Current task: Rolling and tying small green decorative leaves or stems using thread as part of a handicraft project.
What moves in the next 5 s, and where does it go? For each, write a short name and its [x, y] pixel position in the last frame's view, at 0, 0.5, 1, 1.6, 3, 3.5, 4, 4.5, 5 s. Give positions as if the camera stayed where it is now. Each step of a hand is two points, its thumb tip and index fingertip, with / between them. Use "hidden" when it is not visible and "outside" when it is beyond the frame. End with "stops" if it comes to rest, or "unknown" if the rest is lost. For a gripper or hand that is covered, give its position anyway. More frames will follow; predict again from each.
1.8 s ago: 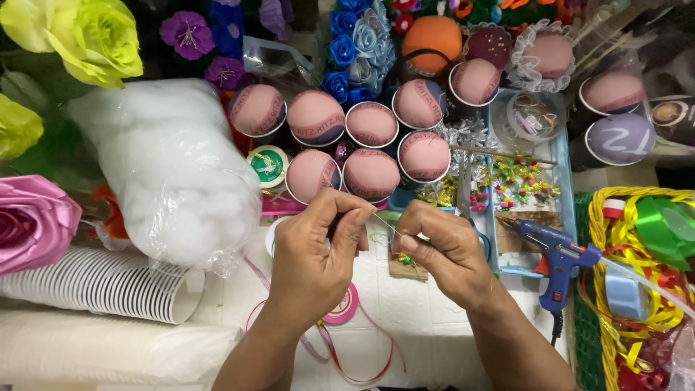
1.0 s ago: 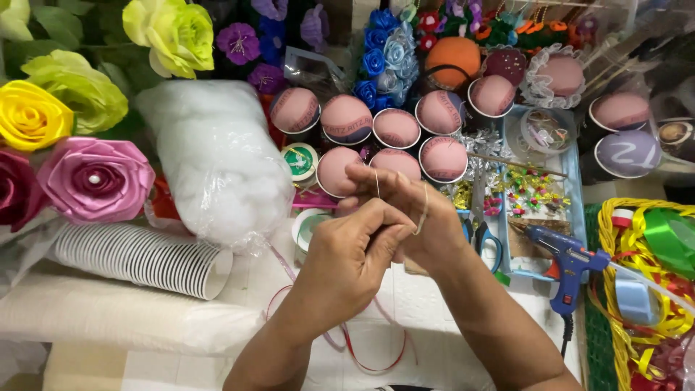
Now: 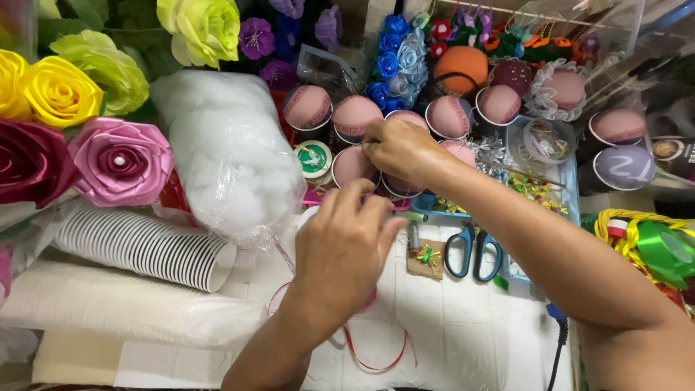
left hand: [410, 226]/[391, 211] [384, 204]/[374, 166] [384, 203]/[373, 168] [395, 202]/[370, 148] [482, 168]/[491, 163] [536, 158]/[533, 156] [544, 156]/[543, 153] [470, 161]/[480, 134] [428, 168]/[432, 136]
right hand: [372, 147]/[374, 154] [373, 133]/[366, 136] [381, 104]/[381, 117] [401, 164]/[410, 178] [609, 105]/[610, 97] [518, 150]/[504, 153] [522, 145]/[513, 144] [624, 56]/[632, 55] [525, 107]/[531, 115]

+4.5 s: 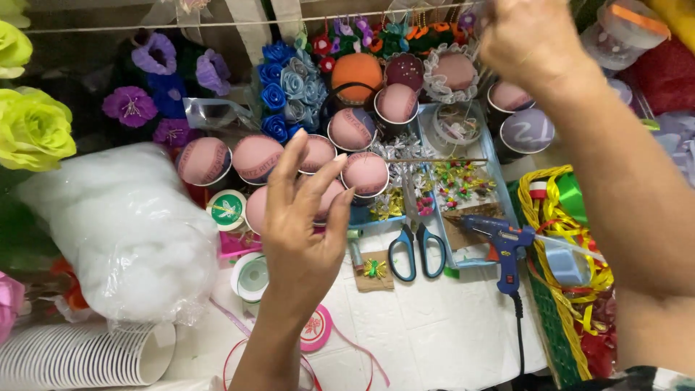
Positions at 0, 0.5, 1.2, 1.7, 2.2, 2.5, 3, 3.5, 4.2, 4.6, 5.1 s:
left hand: [347, 188]/[344, 161] [296, 212]/[285, 183] [302, 217]/[293, 183] [350, 208]/[346, 182] [364, 214]/[358, 183] [303, 203]/[308, 182] [348, 220]/[347, 221] [347, 217]/[344, 218] [335, 214]/[335, 218] [338, 218]/[342, 218] [343, 221]/[347, 219]
right hand: [492, 30]/[500, 27] [426, 97]/[435, 104] [382, 110]/[391, 111] [376, 162]/[378, 160] [380, 125]/[381, 134] [374, 179]/[374, 188] [357, 217]/[362, 226] [357, 211]/[363, 222] [383, 190]/[383, 199] [358, 212]/[356, 212] [360, 213]/[359, 218]

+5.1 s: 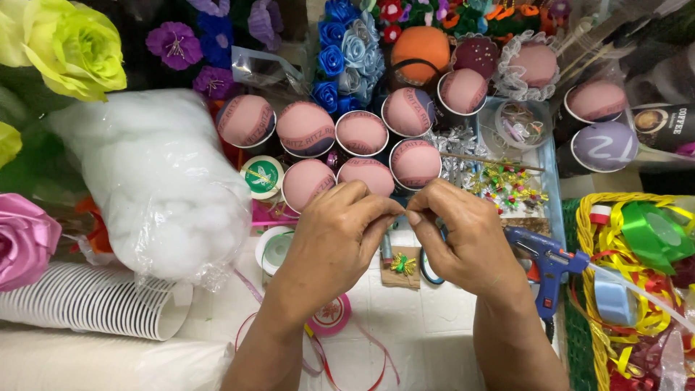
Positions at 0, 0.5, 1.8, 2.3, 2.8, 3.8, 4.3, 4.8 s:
light green thread spool: [383, 227] [383, 227] [383, 227] [375, 223] [408, 211] [484, 197] [468, 208] [509, 187]
left hand: [393, 216]/[397, 214] [391, 215]/[393, 213] [347, 194]/[353, 193] [341, 192]/[352, 186] [352, 200]/[369, 183] [378, 228]/[367, 204] [396, 207]/[410, 218] [362, 211]/[352, 228]
right hand: [413, 210]/[410, 216] [415, 206]/[410, 210] [472, 232]/[461, 225] [389, 233]/[397, 227] [436, 212]/[432, 209] [522, 205]/[532, 192] [502, 216]/[509, 203] [547, 190]/[556, 176]

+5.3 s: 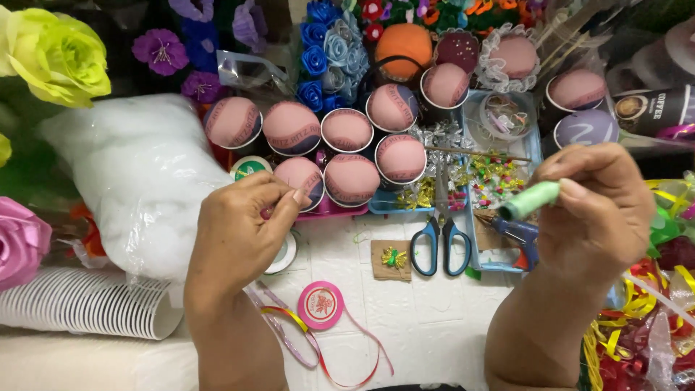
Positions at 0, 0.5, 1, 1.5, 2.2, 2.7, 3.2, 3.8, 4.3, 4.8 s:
light green thread spool: [530, 201] [548, 175] [441, 203] [438, 199] [467, 176] [475, 188] [470, 194] [365, 232] [374, 243] [374, 243]
grey-blue thread spool with red core: [363, 235] [363, 235] [363, 235] [363, 235] [363, 235] hidden hidden [342, 210] [318, 194] [299, 194]
left hand: [296, 191]/[298, 209] [296, 202]/[293, 200] [210, 176]/[206, 141] [383, 220]/[385, 221] [318, 222]/[304, 200] [361, 233]/[370, 237] [359, 232]/[368, 239] [336, 225]/[335, 214] [317, 215]/[317, 204] [300, 210]/[299, 197]
right hand: [564, 190]/[556, 170] [586, 178]/[584, 161] [485, 194]/[476, 178] [477, 192]/[473, 178] [512, 172]/[512, 158] [516, 180]/[513, 165] [503, 181]/[498, 170] [385, 213]/[379, 208] [377, 219]/[376, 233] [504, 163]/[508, 119]

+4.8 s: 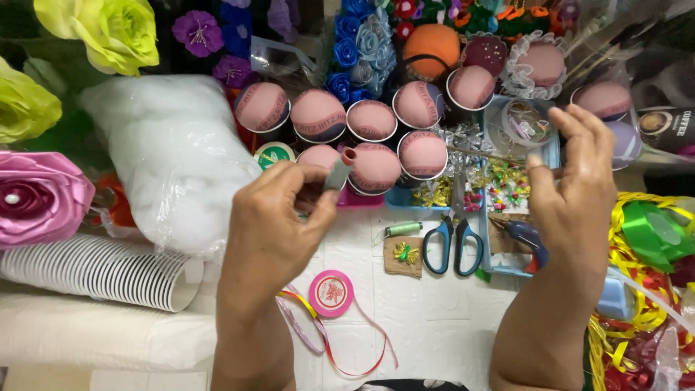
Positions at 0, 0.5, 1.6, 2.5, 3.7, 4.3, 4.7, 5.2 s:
grey-blue thread spool with red core: [339, 173] [382, 179] [355, 341] [385, 206] [413, 233] [411, 231] [412, 217] [426, 246]
left hand: [329, 192]/[329, 180] [369, 202]/[373, 185] [338, 337]/[367, 322] [368, 221]/[376, 202] [388, 233]/[402, 214] [394, 232]/[403, 214] [397, 217]/[406, 200] [403, 230]/[415, 219]
right hand: [529, 165]/[537, 122] [400, 225]/[396, 233] [472, 173]/[472, 191] [394, 234]/[386, 202] [405, 239]/[409, 252] [441, 238]/[435, 252] [441, 245]/[438, 260] [436, 223]/[438, 240]

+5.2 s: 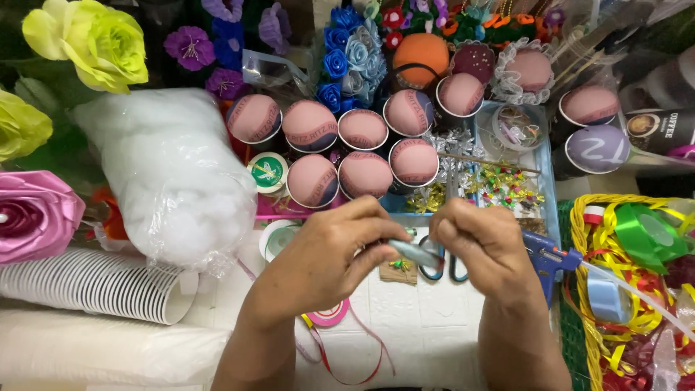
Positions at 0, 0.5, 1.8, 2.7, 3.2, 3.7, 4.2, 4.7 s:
grey-blue thread spool with red core: [414, 254] [403, 247] [429, 281] [432, 208] hidden hidden hidden hidden
left hand: [392, 238]/[404, 227] [385, 235]/[393, 222] [400, 258]/[418, 242] [361, 199]/[379, 178] [351, 200]/[354, 168] [386, 207]/[394, 198] [401, 211]/[409, 204] [380, 204]/[390, 197]
right hand: [425, 230]/[429, 247] [437, 233]/[436, 248] [432, 238]/[432, 252] [436, 215]/[421, 197] [345, 251]/[344, 244] [422, 207]/[410, 199] [427, 199]/[399, 181] [402, 232]/[406, 230]

